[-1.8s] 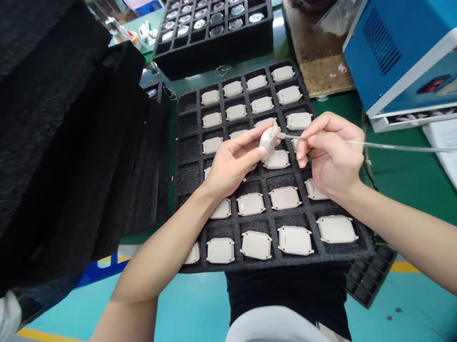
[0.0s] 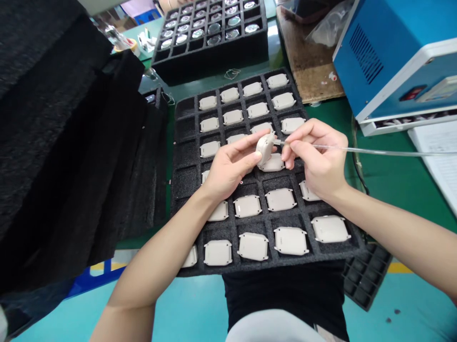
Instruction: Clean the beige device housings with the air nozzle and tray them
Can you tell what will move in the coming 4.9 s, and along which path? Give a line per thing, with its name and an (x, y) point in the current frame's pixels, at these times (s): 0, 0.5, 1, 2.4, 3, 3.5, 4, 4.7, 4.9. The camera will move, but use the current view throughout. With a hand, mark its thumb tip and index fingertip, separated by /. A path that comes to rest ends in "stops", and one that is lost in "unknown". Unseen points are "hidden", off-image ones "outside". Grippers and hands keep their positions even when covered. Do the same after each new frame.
air nozzle with clear hose: (285, 143) (284, 144) (284, 144) hidden (286, 142) (285, 144) (286, 142) (293, 138) (287, 140)
beige device housing: (265, 150) (265, 150) (266, 150) (261, 150) (266, 148) (266, 148) (266, 147) (189, 147) (176, 212)
left hand: (266, 156)/(271, 132) (266, 155)/(272, 132) (265, 155)/(272, 132) (268, 162)/(273, 135) (270, 152)/(270, 131) (268, 152)/(269, 131) (268, 153)/(268, 131) (183, 148)/(183, 140) (171, 216)/(175, 205)

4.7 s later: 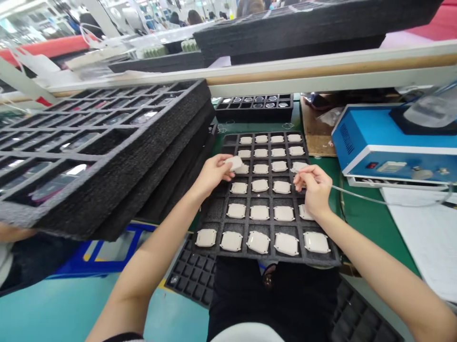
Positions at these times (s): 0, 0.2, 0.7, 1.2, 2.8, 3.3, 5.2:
air nozzle with clear hose: (297, 172) (294, 173) (293, 174) (289, 175) (291, 177) (293, 178) (288, 179)
beige device housing: (234, 164) (212, 203) (214, 212) (210, 207) stops
beige device housing: hidden hidden hidden hidden (264, 232) (273, 177) (278, 182)
left hand: (233, 164)/(233, 160) (213, 202)/(214, 197) (212, 213)/(215, 205) unknown
right hand: (300, 174)/(300, 174) (298, 176)/(298, 175) (297, 176)/(296, 176) (294, 177)/(294, 177) (296, 178)/(295, 177) (298, 180)/(297, 181) (294, 180)/(292, 181)

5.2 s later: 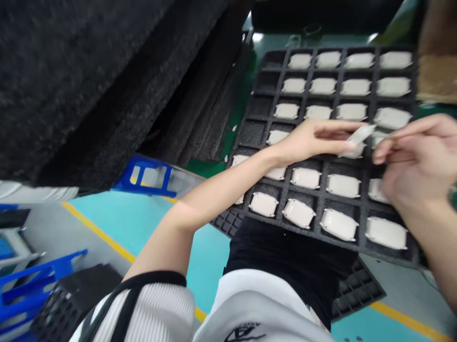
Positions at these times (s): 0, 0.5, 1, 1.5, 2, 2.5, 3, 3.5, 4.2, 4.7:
air nozzle with clear hose: (382, 135) (396, 134) (395, 136) (394, 135) (394, 135) (394, 135) (394, 134) (395, 133) (398, 135) (410, 128)
beige device housing: (359, 137) (343, 137) (347, 138) (347, 138) (344, 138) (345, 138) (346, 137) (345, 138) (340, 139) (266, 109)
left hand: (352, 150)/(374, 127) (357, 145)/(358, 126) (362, 145)/(361, 125) (361, 145)/(363, 127) (357, 146)/(359, 126) (357, 146)/(360, 126) (357, 146)/(360, 127) (356, 146)/(359, 126) (358, 145)/(358, 126) (269, 97)/(270, 100)
right hand: (390, 138)/(398, 139) (401, 136)/(399, 137) (400, 137)/(399, 137) (400, 137)/(400, 137) (400, 137)/(397, 137) (400, 137)/(397, 137) (398, 137)/(396, 136) (400, 137)/(397, 137) (413, 136)/(408, 137) (421, 134)/(420, 135)

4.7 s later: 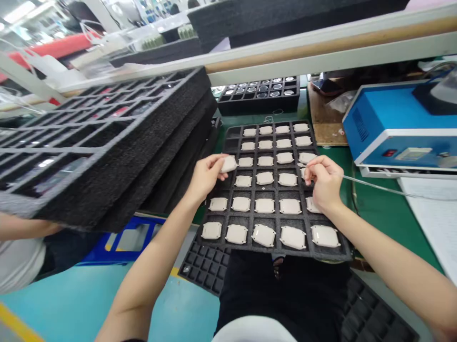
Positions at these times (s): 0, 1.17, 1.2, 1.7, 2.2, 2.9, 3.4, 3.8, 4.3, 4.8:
air nozzle with clear hose: (304, 165) (298, 169) (299, 169) (298, 168) (299, 169) (299, 174) (296, 174) stops
beige device housing: (228, 164) (223, 179) stops
beige device housing: hidden hidden hidden hidden (223, 222) (281, 176) stops
left hand: (226, 159)/(230, 159) outside outside (125, 121)/(111, 109) (213, 254)/(217, 199) (281, 182)/(283, 168) stops
right hand: (311, 168)/(309, 168) (304, 170)/(304, 171) (305, 170)/(304, 171) (303, 169)/(304, 171) (304, 170)/(303, 170) (302, 173)/(302, 176) (298, 168)/(301, 177) (298, 169)/(301, 177) (298, 168)/(301, 177) (301, 172)/(302, 177)

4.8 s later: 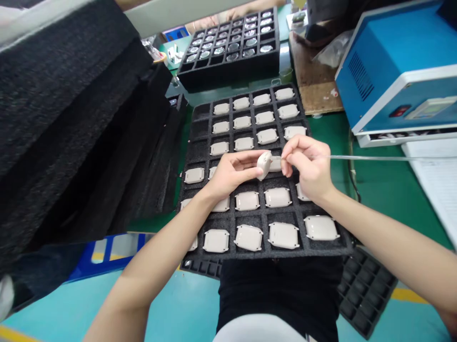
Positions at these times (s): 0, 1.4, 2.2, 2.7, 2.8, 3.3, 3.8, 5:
beige device housing: (264, 165) (263, 162) (263, 162) (264, 162) (263, 162) (264, 162) (263, 163) (201, 148)
left hand: (265, 171)/(268, 151) (266, 167)/(267, 151) (267, 168)/(268, 151) (268, 168)/(269, 151) (267, 168)/(268, 151) (266, 167)/(268, 151) (266, 168)/(268, 151) (201, 140)/(200, 140)

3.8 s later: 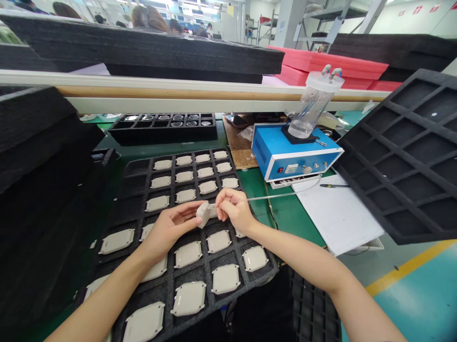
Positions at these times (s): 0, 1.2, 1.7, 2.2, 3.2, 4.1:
beige device housing: (204, 214) (132, 208) (128, 213) stops
left hand: (205, 218)/(207, 203) (134, 200)/(133, 200) (121, 265)/(134, 246) unknown

